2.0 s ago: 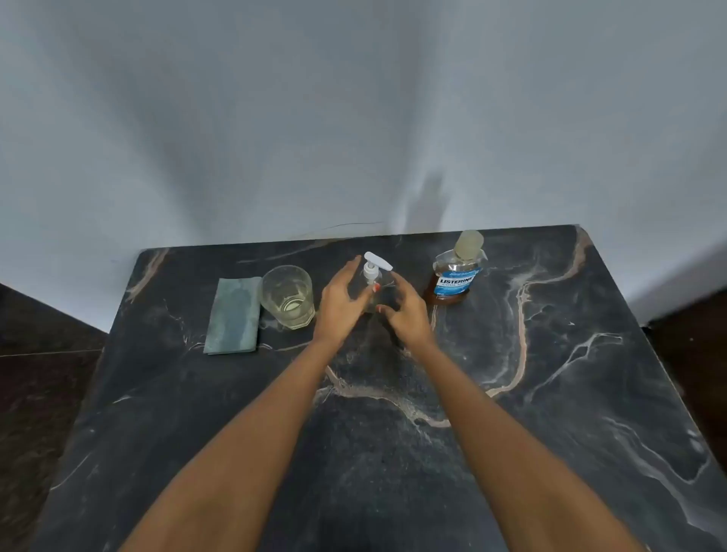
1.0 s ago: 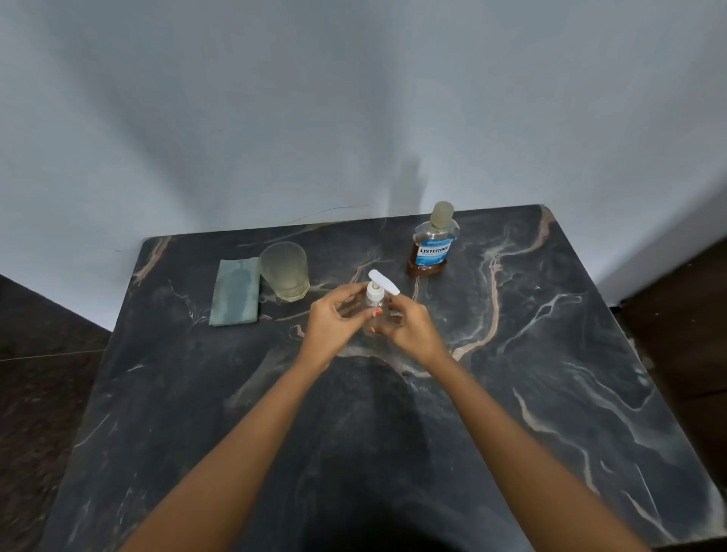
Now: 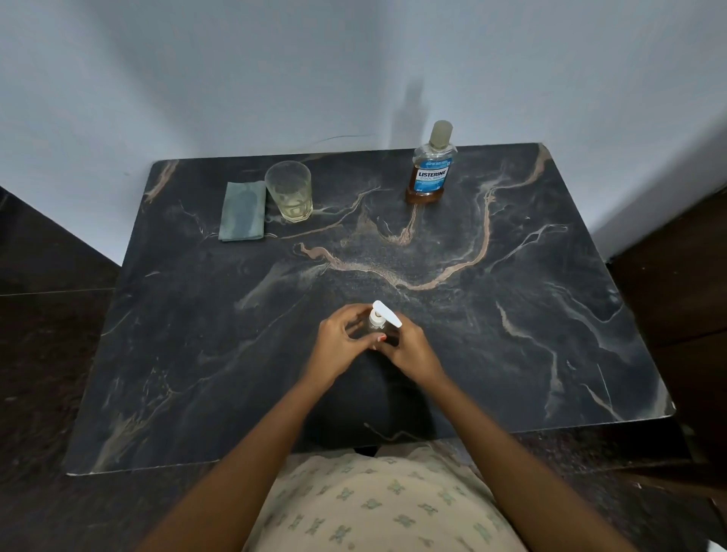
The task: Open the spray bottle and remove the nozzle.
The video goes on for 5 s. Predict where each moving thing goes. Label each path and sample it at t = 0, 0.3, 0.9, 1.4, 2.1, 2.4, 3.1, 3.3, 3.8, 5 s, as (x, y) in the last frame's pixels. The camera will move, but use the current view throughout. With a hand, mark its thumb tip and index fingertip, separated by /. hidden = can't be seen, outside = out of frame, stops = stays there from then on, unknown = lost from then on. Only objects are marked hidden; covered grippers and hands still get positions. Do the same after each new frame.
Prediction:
white pump nozzle: (379, 318) (378, 317) (377, 315) (377, 314) (375, 314) (377, 317) (378, 314) (376, 311) (376, 305) (490, 371)
right hand: (369, 345)/(373, 311) (404, 328)/(398, 299) (370, 326)/(370, 315) (368, 331)/(377, 303) (368, 325)/(376, 307) (376, 331)/(369, 301) (363, 326)/(377, 302) (369, 322)/(375, 307) (372, 317)/(372, 300) (493, 359)/(509, 364)

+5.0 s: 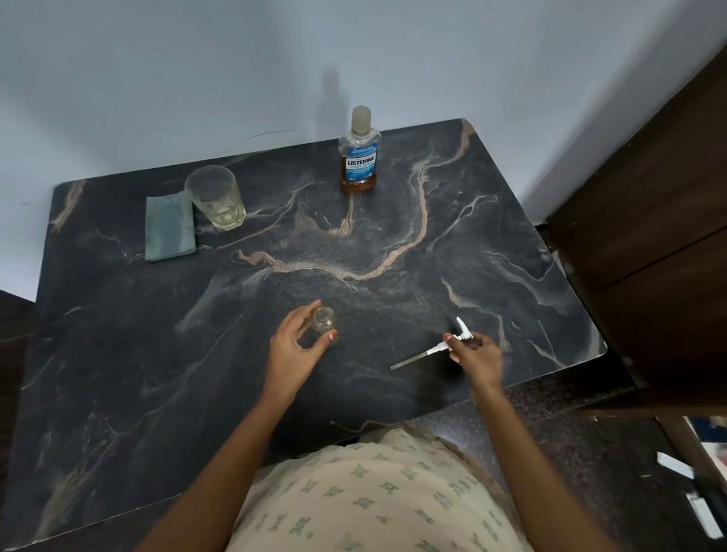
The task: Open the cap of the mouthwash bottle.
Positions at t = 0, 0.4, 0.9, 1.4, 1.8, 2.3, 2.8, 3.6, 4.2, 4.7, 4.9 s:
Listerine mouthwash bottle: (360, 162) (360, 162) (360, 162) (360, 162) (360, 162) (365, 166) (388, 221) (405, 297) (399, 300) stops
translucent mouthwash cap: (361, 120) (361, 120) (361, 120) (361, 120) (361, 120) (369, 128) (394, 180) (412, 276) stops
left hand: (334, 336)/(320, 300) (333, 340)/(316, 301) (302, 319)/(294, 293) (326, 243)/(315, 217) (343, 177)/(328, 147) (357, 161)/(349, 140) (382, 219)/(376, 195) (403, 308)/(393, 284) stops
right hand: (445, 333)/(461, 335) (449, 333)/(465, 340) (412, 302)/(420, 296) (356, 234)/(366, 212) (364, 166)/(384, 134) (372, 165)/(378, 137) (393, 223)/(399, 184) (405, 307)/(413, 271) (394, 288)/(401, 259) (416, 286)/(390, 273) (397, 287)/(392, 258)

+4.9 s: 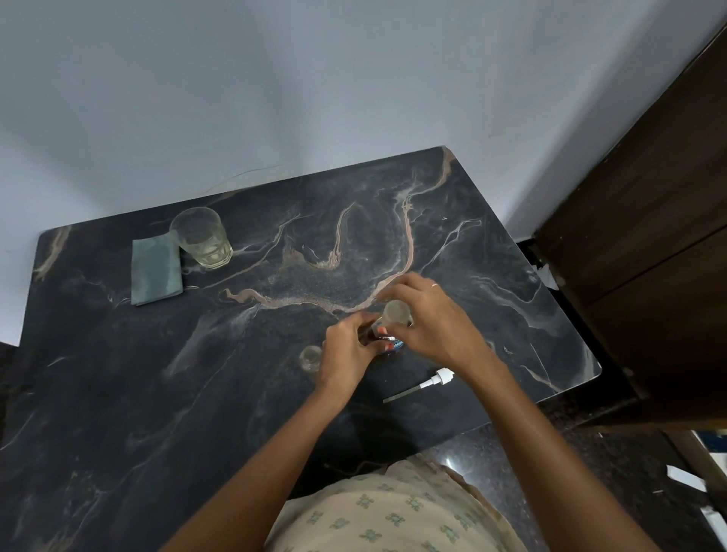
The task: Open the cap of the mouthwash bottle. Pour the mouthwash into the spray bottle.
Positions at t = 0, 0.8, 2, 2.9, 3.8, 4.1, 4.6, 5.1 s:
small clear plastic bottle: (311, 360) (311, 360) (311, 360) (311, 360) (311, 360) (311, 358) (316, 356) (327, 319)
Listerine mouthwash bottle: (387, 336) (385, 339) (393, 332) (393, 330) (391, 334) (392, 331) (389, 330) (406, 269)
translucent mouthwash cap: (396, 314) (394, 314) (460, 317) (462, 322) stops
left hand: (390, 343)/(383, 315) (390, 344)/(381, 316) (390, 345)/(380, 314) (389, 345)/(380, 314) (320, 374)/(301, 319) (327, 380)/(316, 336) (329, 364)/(320, 331) (350, 325)/(330, 271)
right hand: (383, 325)/(376, 295) (390, 325)/(374, 297) (457, 324)/(465, 318) (408, 353)/(413, 313) (386, 351)/(390, 315) (383, 354)/(392, 314) (379, 345)/(389, 311) (384, 289)/(393, 246)

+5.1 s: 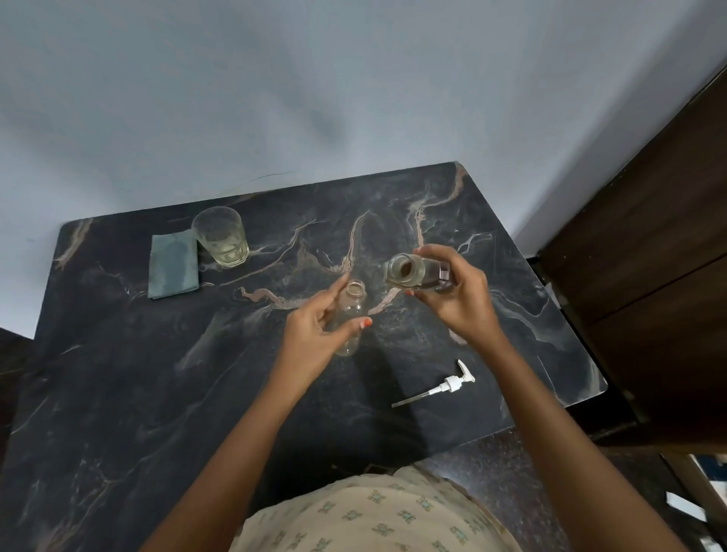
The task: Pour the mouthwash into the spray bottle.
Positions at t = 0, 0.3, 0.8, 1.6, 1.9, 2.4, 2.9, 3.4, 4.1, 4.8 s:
small clear plastic bottle: (350, 318) (352, 298) stops
Listerine mouthwash bottle: (425, 274) (427, 254) (430, 233) (434, 225) (435, 223) (438, 220) (441, 216) (443, 214) (444, 211) (447, 206)
left hand: (372, 324)/(354, 272) (378, 312)/(356, 265) stops
right hand: (403, 292)/(414, 251) (416, 263)/(416, 228) (418, 243)/(411, 212) (424, 229)/(410, 209) (427, 230)/(410, 209) (429, 223)/(414, 205) (431, 221)/(416, 202) (433, 219)/(417, 200) (434, 216)/(417, 198) (438, 207)/(418, 195)

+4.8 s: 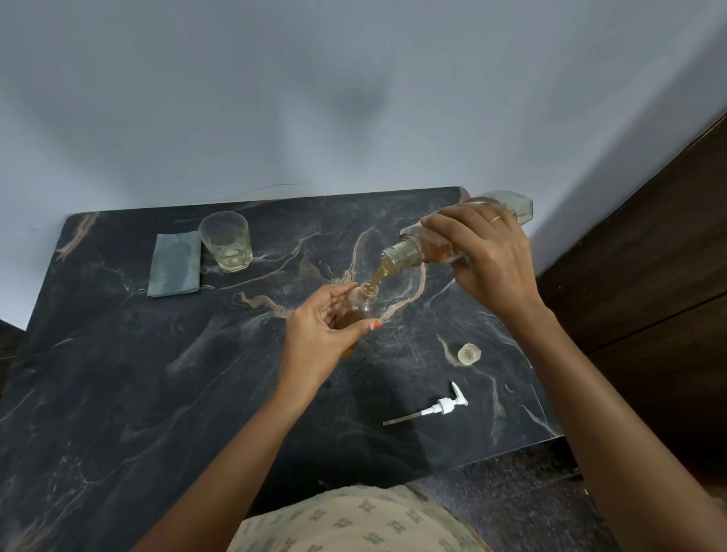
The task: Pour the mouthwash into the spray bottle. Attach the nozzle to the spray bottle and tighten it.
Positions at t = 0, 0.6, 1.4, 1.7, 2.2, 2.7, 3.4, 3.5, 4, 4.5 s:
small clear plastic bottle: (356, 315) (357, 315) (357, 316) (359, 316) (362, 314) (363, 319) (341, 327) (340, 331) (349, 353) (347, 354)
Listerine mouthwash bottle: (454, 231) (456, 229) (456, 231) (456, 234) (448, 246) (432, 277) (419, 323) (418, 324) (420, 334) (416, 337)
left hand: (380, 327)/(364, 285) (382, 326)/(364, 285) (381, 327)/(366, 287) (383, 328)/(366, 288) (387, 327)/(369, 286) (386, 333)/(369, 292) (357, 343)/(340, 310) (356, 347)/(339, 314) (362, 369)/(349, 338) (362, 370)/(349, 341)
right hand: (446, 231)/(427, 217) (443, 229)/(426, 217) (447, 232)/(427, 216) (447, 232)/(427, 218) (445, 245)/(423, 227) (431, 285)/(423, 252) (404, 341)/(425, 307) (406, 345)/(424, 310) (410, 362)/(421, 326) (450, 381)/(457, 363)

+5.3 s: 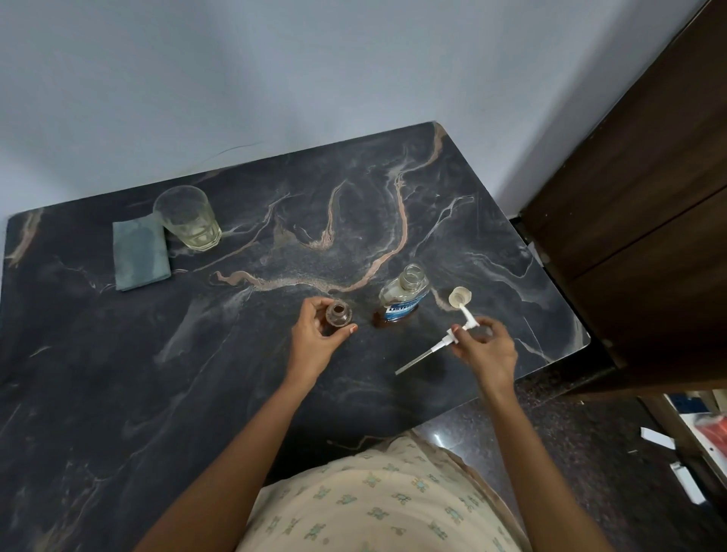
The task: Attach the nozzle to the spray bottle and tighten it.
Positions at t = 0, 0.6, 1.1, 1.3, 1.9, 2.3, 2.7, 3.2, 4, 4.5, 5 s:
white pump nozzle: (449, 338) (370, 257) (335, 298) (336, 303) stops
right hand: (454, 327)/(470, 320) (371, 253)/(385, 220) (336, 306)/(336, 278) (336, 310)/(336, 285) (340, 316)/(334, 295) (336, 319)/(337, 286) (327, 318)/(337, 299) (331, 318)/(338, 300) stops

